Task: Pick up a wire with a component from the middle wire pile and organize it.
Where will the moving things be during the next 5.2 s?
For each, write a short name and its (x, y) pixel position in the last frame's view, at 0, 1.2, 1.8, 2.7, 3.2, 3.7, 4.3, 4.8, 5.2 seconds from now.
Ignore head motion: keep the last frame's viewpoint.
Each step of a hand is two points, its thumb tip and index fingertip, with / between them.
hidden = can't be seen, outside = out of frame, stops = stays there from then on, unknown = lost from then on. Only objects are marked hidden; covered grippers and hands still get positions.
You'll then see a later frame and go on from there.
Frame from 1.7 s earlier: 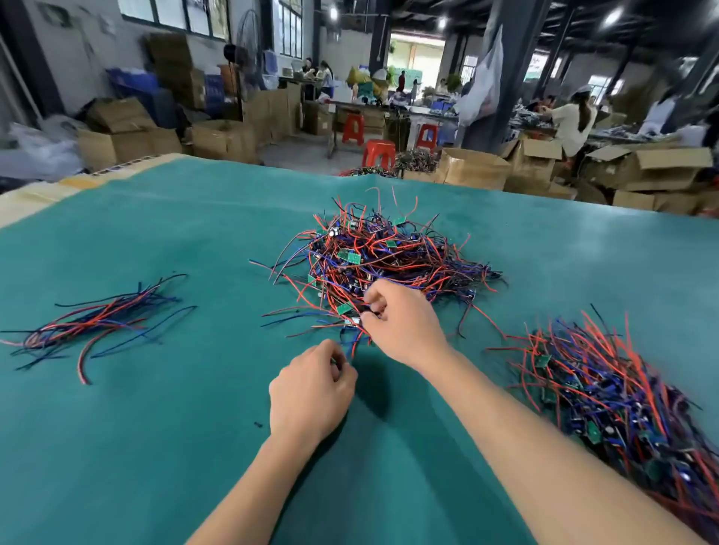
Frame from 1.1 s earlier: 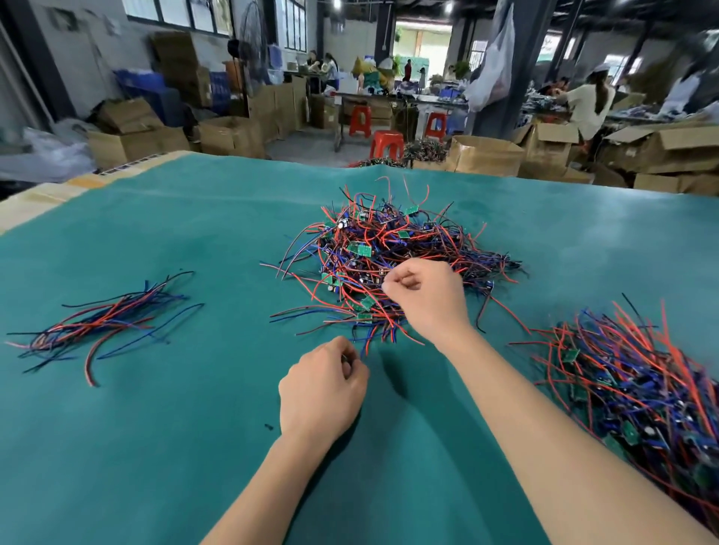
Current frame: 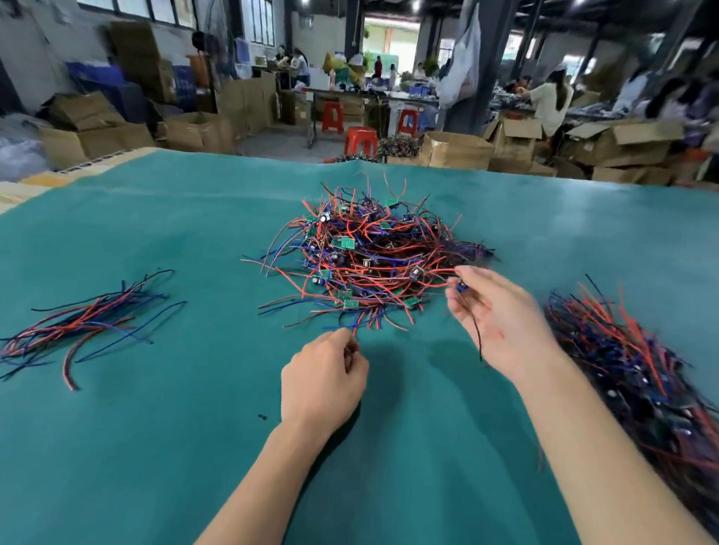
small circuit board with red and black wires: (461, 287) (451, 318) (422, 368) (425, 386) (432, 402) (434, 371) (641, 369) hidden hidden
small circuit board with red and black wires: hidden hidden (390, 318) (390, 318) (390, 318) (390, 318) (390, 318) (389, 312) (445, 334)
left hand: (354, 355)/(353, 353) (422, 321)/(427, 326) (419, 374)/(422, 367) (410, 382)/(419, 392) (428, 404)/(429, 403) (426, 381)/(434, 387) (368, 365)/(384, 360) (375, 369)/(387, 363) (402, 353)/(417, 357)
right hand: (460, 274)/(460, 273) (455, 325)/(461, 309) (418, 365)/(419, 356) (430, 361)/(439, 358) (498, 330)/(503, 335) (423, 377)/(425, 384) (647, 387)/(685, 393) (375, 315)/(389, 310) (449, 333)/(423, 319)

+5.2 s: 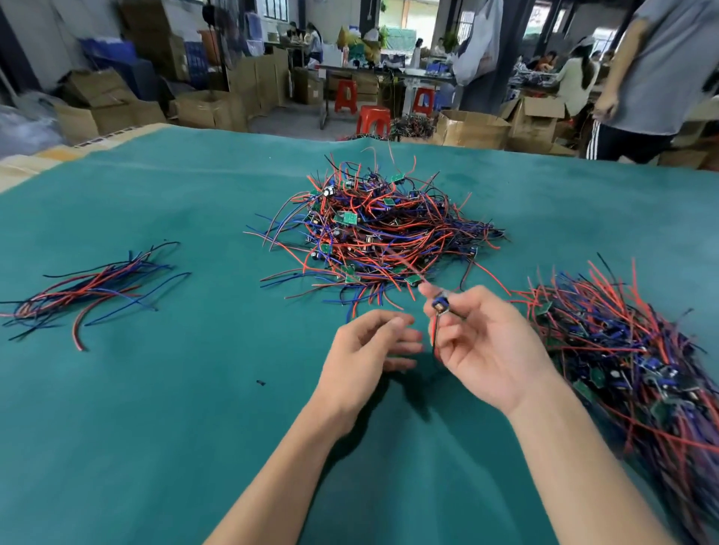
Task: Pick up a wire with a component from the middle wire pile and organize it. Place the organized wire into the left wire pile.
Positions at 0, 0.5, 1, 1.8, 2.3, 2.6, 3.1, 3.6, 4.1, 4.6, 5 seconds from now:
small circuit board with red and black wires: (440, 305) (480, 328) (466, 330) (437, 345) (438, 358) (415, 329) (449, 367) (609, 323) hidden hidden hidden
small circuit board with red, black and blue wires: (413, 279) (413, 279) (413, 279) (413, 279) (413, 279) (413, 279) (413, 279) (413, 279) (412, 280) (470, 271) (440, 330)
left hand: (399, 325)/(414, 330) (440, 394)/(468, 382) (444, 379)/(455, 345) (441, 356)/(441, 377) (432, 360)/(440, 385) (407, 345)/(421, 366) (442, 377)/(448, 399) (405, 349)/(416, 352) (381, 345)/(396, 338) (384, 345)/(395, 338) (421, 333)/(429, 348)
right hand: (445, 304)/(420, 291) (485, 327)/(470, 316) (473, 330)/(468, 314) (439, 340)/(432, 321) (507, 313)/(520, 301) (405, 334)/(403, 351) (492, 290)/(491, 295) (603, 321)/(665, 341) (414, 286)/(404, 276) (461, 251)/(457, 252) (438, 318)/(425, 317)

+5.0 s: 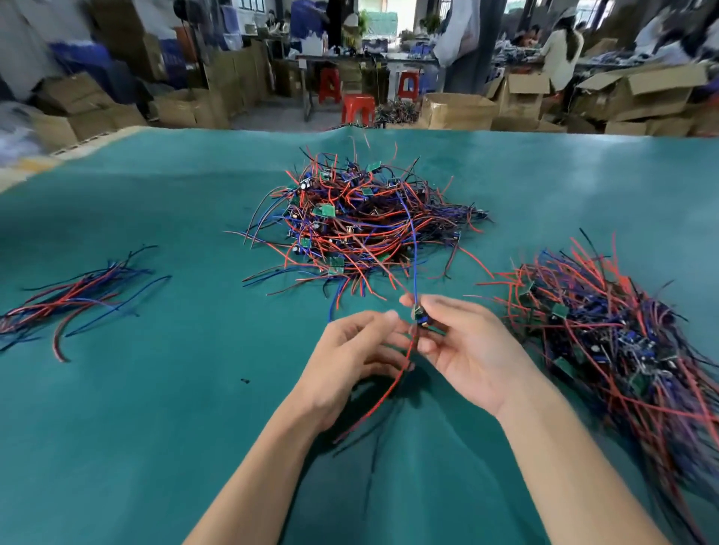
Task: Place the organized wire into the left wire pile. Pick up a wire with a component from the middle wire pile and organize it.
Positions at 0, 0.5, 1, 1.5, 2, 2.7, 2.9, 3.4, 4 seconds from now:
small circuit board with red, black and blue wires: (420, 316) (418, 337) (423, 347) (436, 295) (498, 164) (155, 358) stops
small circuit board with red, black and blue wires: hidden hidden hidden hidden hidden (342, 270) (338, 273) (446, 223) (414, 335)
left hand: (400, 321)/(410, 335) (407, 348)/(407, 359) (413, 352)/(411, 366) (405, 344)/(415, 355) (413, 355)/(422, 367) (397, 346)/(409, 351) (394, 345)/(405, 350) (391, 329)/(401, 327) (408, 340)/(412, 359)
right hand: (418, 304)/(405, 304) (425, 302)/(430, 314) (564, 284)/(560, 291) (425, 296)/(426, 310) (489, 148)/(486, 162) (351, 272)/(342, 267) (327, 275)/(332, 268) (453, 227)/(428, 223) (412, 320)/(405, 324)

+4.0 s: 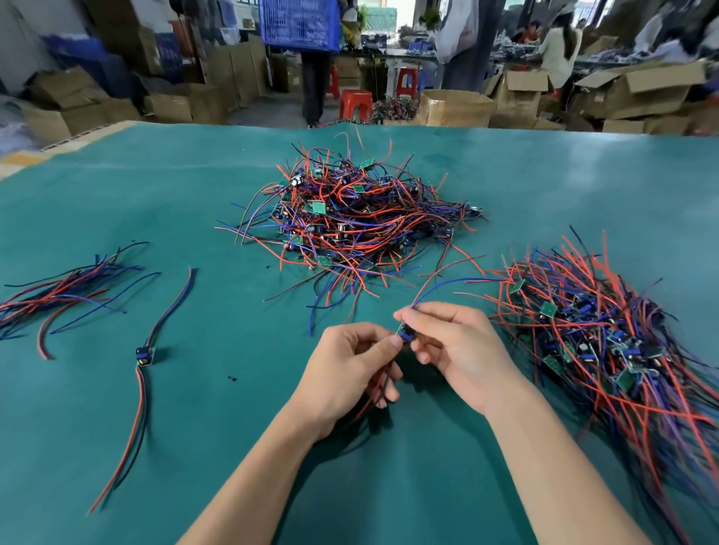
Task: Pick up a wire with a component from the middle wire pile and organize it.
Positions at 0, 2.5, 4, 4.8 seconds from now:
small circuit board with red, black and blue wires: (406, 333) (159, 351) stops
small circuit board with red, black and blue wires: hidden (315, 244) (392, 321) (404, 337)
left hand: (399, 338)/(402, 357) (393, 362)/(403, 363) (383, 322)/(396, 334) (399, 337)/(407, 354)
right hand: (402, 318)/(396, 322) (323, 254)/(317, 250) (399, 310)/(394, 317) (399, 318)/(406, 328)

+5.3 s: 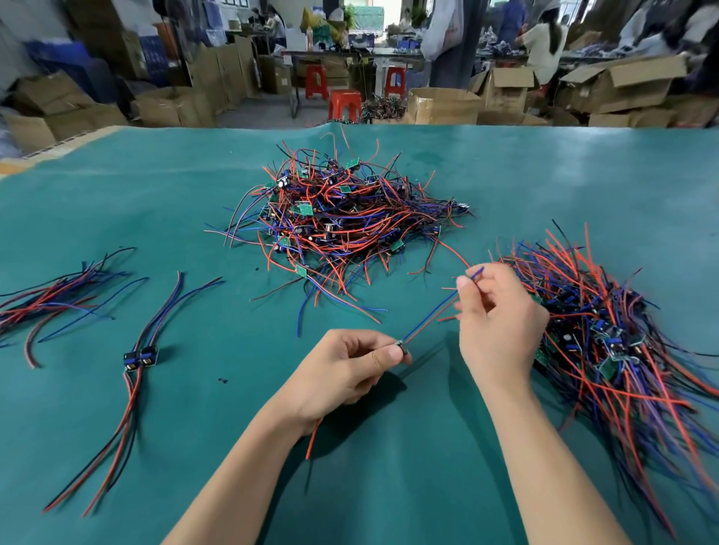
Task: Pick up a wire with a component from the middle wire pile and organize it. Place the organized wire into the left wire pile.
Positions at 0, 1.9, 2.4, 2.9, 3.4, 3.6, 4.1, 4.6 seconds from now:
small circuit board with red, black and blue wires: (401, 347) (144, 313) (141, 359) stops
small circuit board with red, black and blue wires: (300, 271) (300, 271) (297, 272) (400, 254) (377, 313) (372, 313) (384, 328) (397, 344)
right hand: (467, 279)/(468, 281) (118, 289)/(150, 319) (310, 273)/(295, 268) (397, 255)/(387, 252) (380, 313)/(365, 304) (382, 316)/(369, 312) (382, 317)/(375, 319) (448, 279)/(451, 292)

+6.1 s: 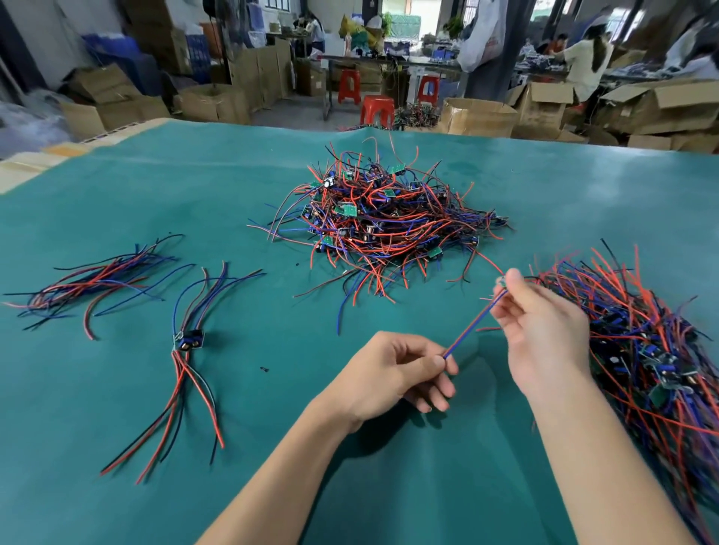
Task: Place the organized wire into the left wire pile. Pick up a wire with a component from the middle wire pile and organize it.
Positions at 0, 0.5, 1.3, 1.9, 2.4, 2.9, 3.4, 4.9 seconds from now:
small circuit board with red, black and blue wires: (440, 360) (243, 243) (159, 349) stops
small circuit board with red, black and blue wires: hidden hidden (354, 243) (442, 318) (434, 338) (436, 346) (432, 342) (410, 326)
right hand: (509, 275)/(508, 287) (225, 224)/(226, 247) (357, 245)/(352, 238) (436, 304)/(444, 306) (427, 323)/(433, 324) (446, 324)/(433, 298) (433, 321)/(430, 335) (414, 314)/(410, 315)

